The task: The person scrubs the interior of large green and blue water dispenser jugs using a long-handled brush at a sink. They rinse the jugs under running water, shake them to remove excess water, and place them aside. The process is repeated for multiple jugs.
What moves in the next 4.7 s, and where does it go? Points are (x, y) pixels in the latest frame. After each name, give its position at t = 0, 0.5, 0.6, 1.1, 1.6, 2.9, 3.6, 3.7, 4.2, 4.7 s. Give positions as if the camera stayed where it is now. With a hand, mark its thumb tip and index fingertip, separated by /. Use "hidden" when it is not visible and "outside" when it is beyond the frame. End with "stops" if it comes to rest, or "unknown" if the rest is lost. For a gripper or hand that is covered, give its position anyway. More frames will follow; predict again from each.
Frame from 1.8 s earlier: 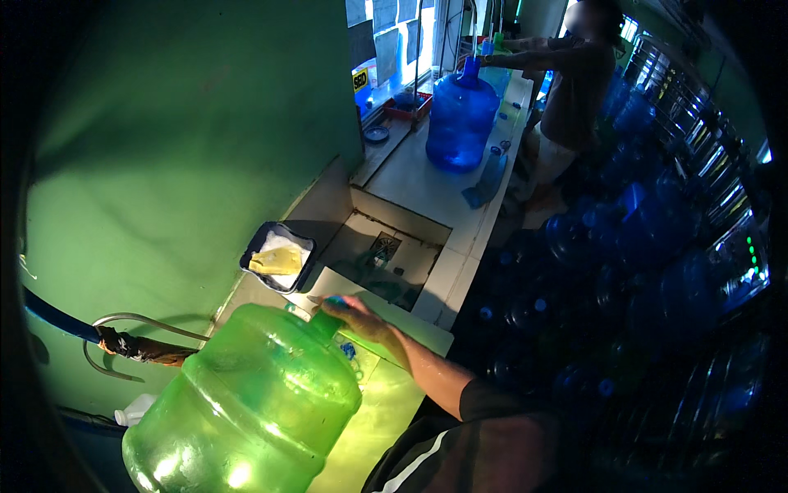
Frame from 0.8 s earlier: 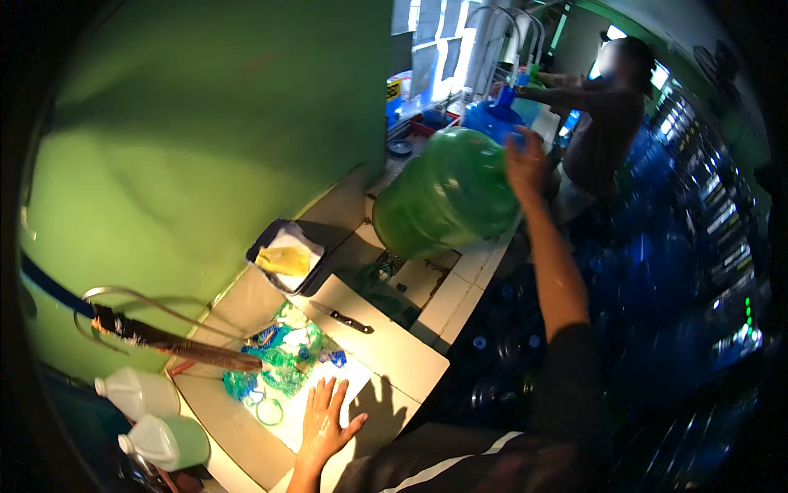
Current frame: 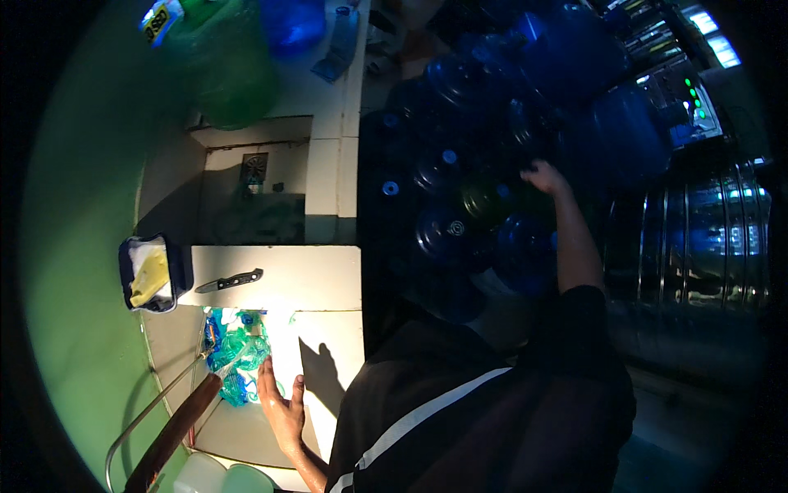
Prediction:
blue water jug with white label: (527, 253) (525, 257) (526, 247) outside (230, 479) (240, 400) (235, 436) (236, 435) (241, 432) (239, 427)
yellow and green sponge: (149, 275) (149, 275) (149, 275) (149, 275) hidden (216, 394) (258, 363) (221, 353) (233, 353) (245, 353)
left hand: (300, 378)/(269, 360) (304, 367)/(275, 344) (299, 361)/(270, 339) (298, 440)/(228, 412) (247, 464)/(207, 456) (223, 375)/(208, 374) (226, 395)/(209, 404) (240, 394)/(221, 403) (247, 401)/(224, 396) (219, 401)/(212, 412)
right hand: (513, 173)/(529, 161) (544, 259)/(544, 243) (554, 251)/(554, 231) unknown

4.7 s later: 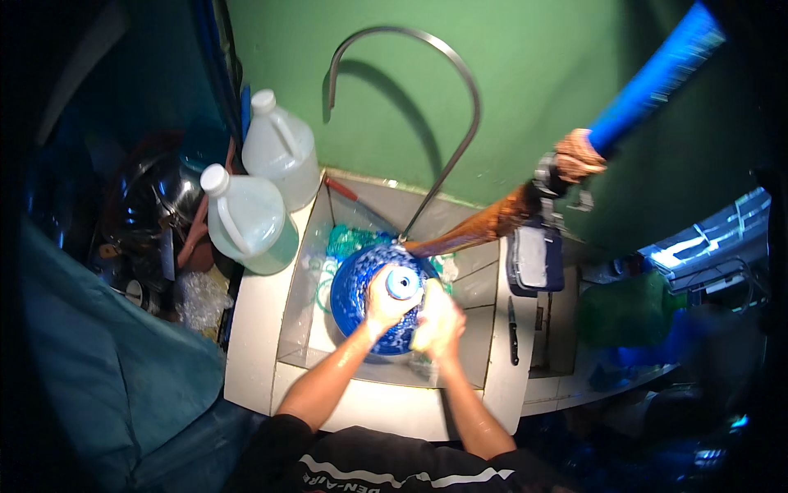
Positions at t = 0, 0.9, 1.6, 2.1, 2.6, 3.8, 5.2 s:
blue water jug with white label: (382, 298) (397, 318) (394, 292) (396, 296) (397, 295) (409, 294) (434, 311)
yellow and green sponge: (430, 316) (528, 293) (532, 253) stops
blue hose with orange cloth sleeve: (517, 210) (517, 210) (514, 214) (509, 220) (507, 206) (452, 204) (421, 165)
left hand: (421, 291)/(405, 272) (285, 263)/(285, 248) (429, 289)/(425, 264) (416, 245)/(415, 234) (343, 269)/(353, 271) (380, 282)/(367, 252) (420, 285)/(416, 255)
right hand: (419, 318)/(429, 305) (537, 286)/(527, 271) (391, 259)/(404, 243) (388, 254)/(398, 251) (378, 268)/(371, 251) (395, 273)/(401, 268) (416, 278)/(415, 262)

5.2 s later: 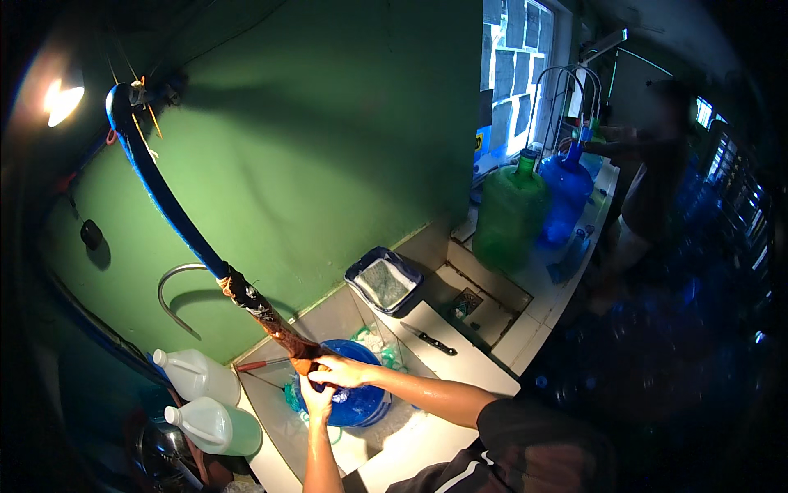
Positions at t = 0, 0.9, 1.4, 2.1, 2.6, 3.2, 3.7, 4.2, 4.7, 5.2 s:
blue hose with orange cloth sleeve: (262, 314) (262, 310) (266, 315) (290, 303) (262, 319) (263, 322) (272, 293) (277, 295) (274, 299) (278, 302)
left hand: (334, 377)/(315, 363) (298, 350)/(297, 338) (316, 353)/(306, 348) (323, 353)/(318, 353) (309, 355)/(306, 357) (319, 357)/(306, 356) stops
right hand: (312, 379)/(308, 370) (319, 385)/(321, 360) (315, 391)/(312, 374) (318, 372)/(317, 361) (308, 373)/(308, 364) (310, 381)/(310, 371) (312, 380)/(315, 366) (311, 374)/(314, 360) stops

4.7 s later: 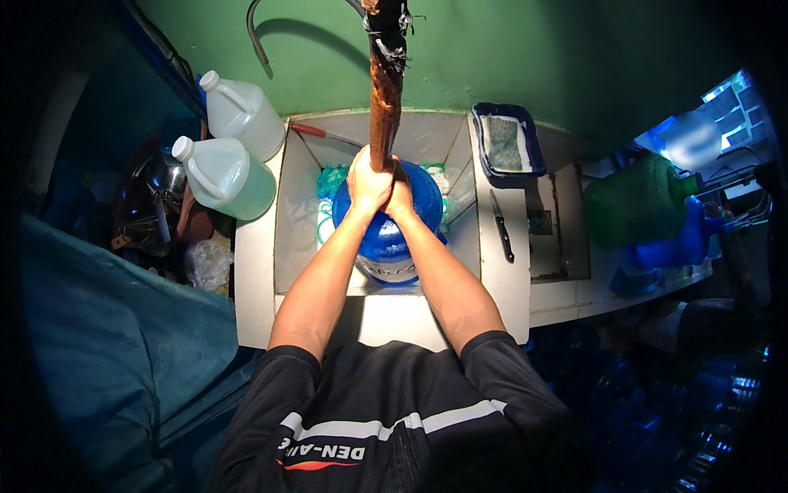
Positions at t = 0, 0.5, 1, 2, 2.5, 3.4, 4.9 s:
blue water jug with white label: (388, 222) (388, 221) (385, 218) (399, 214) (401, 216) (380, 231) (273, 157)
blue hose with orange cloth sleeve: (387, 76) (389, 82) (397, 81) (441, 56) (433, 63) (458, 65) (416, 48)
left hand: (392, 160)/(383, 154) (390, 158)/(383, 152) (389, 149)/(380, 147) (415, 136)/(405, 133) (427, 141)/(412, 137) (358, 130)/(339, 100) (173, 328)/(132, 143)
right hand: (366, 176)/(380, 159) (365, 174)/(380, 157) (361, 165)/(374, 153) (383, 153)/(390, 147) (397, 150)/(401, 148) (394, 188)/(401, 174) (404, 207)/(375, 201)

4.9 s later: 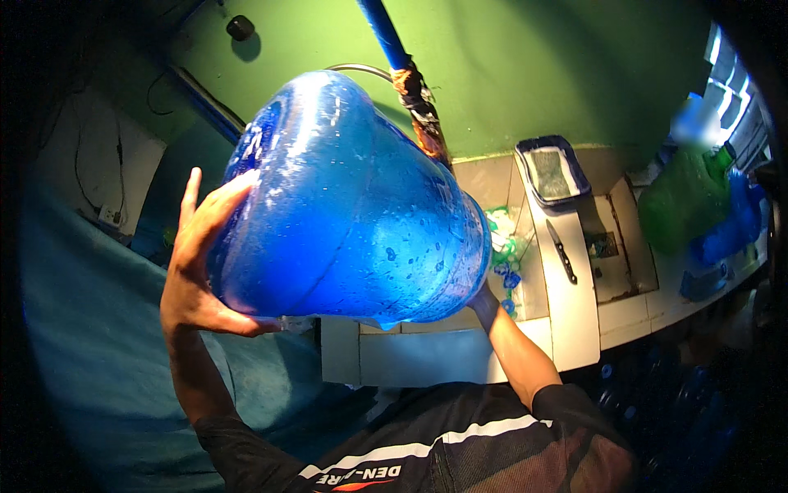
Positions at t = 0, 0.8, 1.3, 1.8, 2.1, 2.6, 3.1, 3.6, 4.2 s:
blue water jug with white label: (351, 210) (322, 199) (317, 199) (368, 248) (439, 260) (466, 272) (449, 265) (461, 257) (460, 270)
blue hose with orange cloth sleeve: (421, 113) (421, 113) (421, 113) (421, 113) (421, 113) (418, 137) (417, 146) (432, 157) (411, 141)
left hand: (272, 324)/(251, 190) (212, 348)/(176, 175) (246, 355)/(206, 174) (306, 419)/(314, 278) (322, 272)/(327, 248) (471, 214)/(466, 204) (472, 242)/(474, 242) (420, 260)/(426, 266) (456, 218)/(461, 212)
right hand: (470, 247)/(444, 244) (451, 249)/(424, 247) (453, 248)/(423, 246) (487, 257)/(464, 256) (581, 253)/(566, 244) (417, 292)/(425, 277) (387, 273)/(395, 257) (411, 249)/(414, 240) (414, 305)/(419, 279)

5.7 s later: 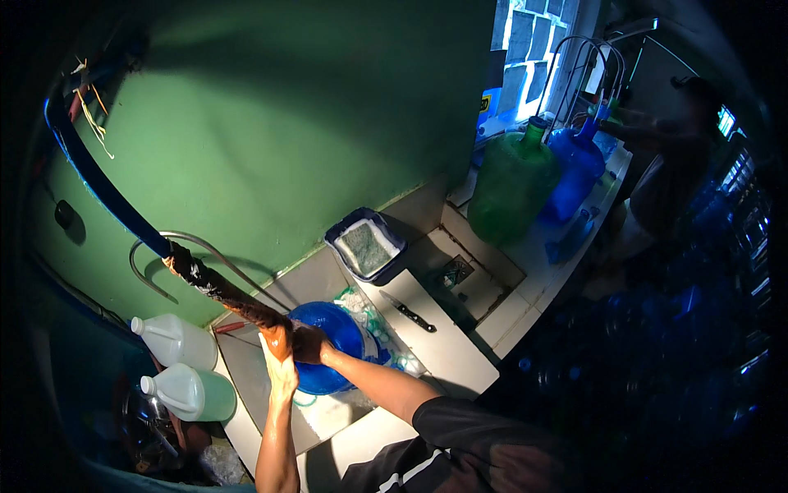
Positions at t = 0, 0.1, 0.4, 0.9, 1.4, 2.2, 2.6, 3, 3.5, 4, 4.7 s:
blue water jug with white label: (326, 348) (327, 346) (329, 347) (331, 346) (328, 351) (333, 360) (334, 357) (333, 360) (336, 361) (313, 351) (285, 355)
blue hose with orange cloth sleeve: (224, 293) (226, 295) (224, 291) (229, 294) (226, 293) (220, 289) (224, 291) (224, 292) (222, 293) (205, 294) (205, 294)
left hand: (290, 346)/(283, 324) (290, 349)/(286, 326) (284, 332)/(272, 319) (299, 329)/(296, 316) (293, 331)/(275, 313) (287, 315)/(286, 321) (287, 314)/(285, 315) (288, 326)/(285, 326) (285, 335)/(277, 328) (254, 356)/(245, 357) (225, 424)/(214, 389)
right hand: (285, 349)/(278, 336) (286, 345)/(286, 341) (288, 349)/(291, 334) (291, 347)/(292, 334) (287, 354)/(286, 335) (286, 345)/(283, 323) (286, 340)/(286, 323) (284, 341)/(281, 329) (289, 356)/(290, 337) (342, 338)/(338, 312) (409, 224)/(388, 221)

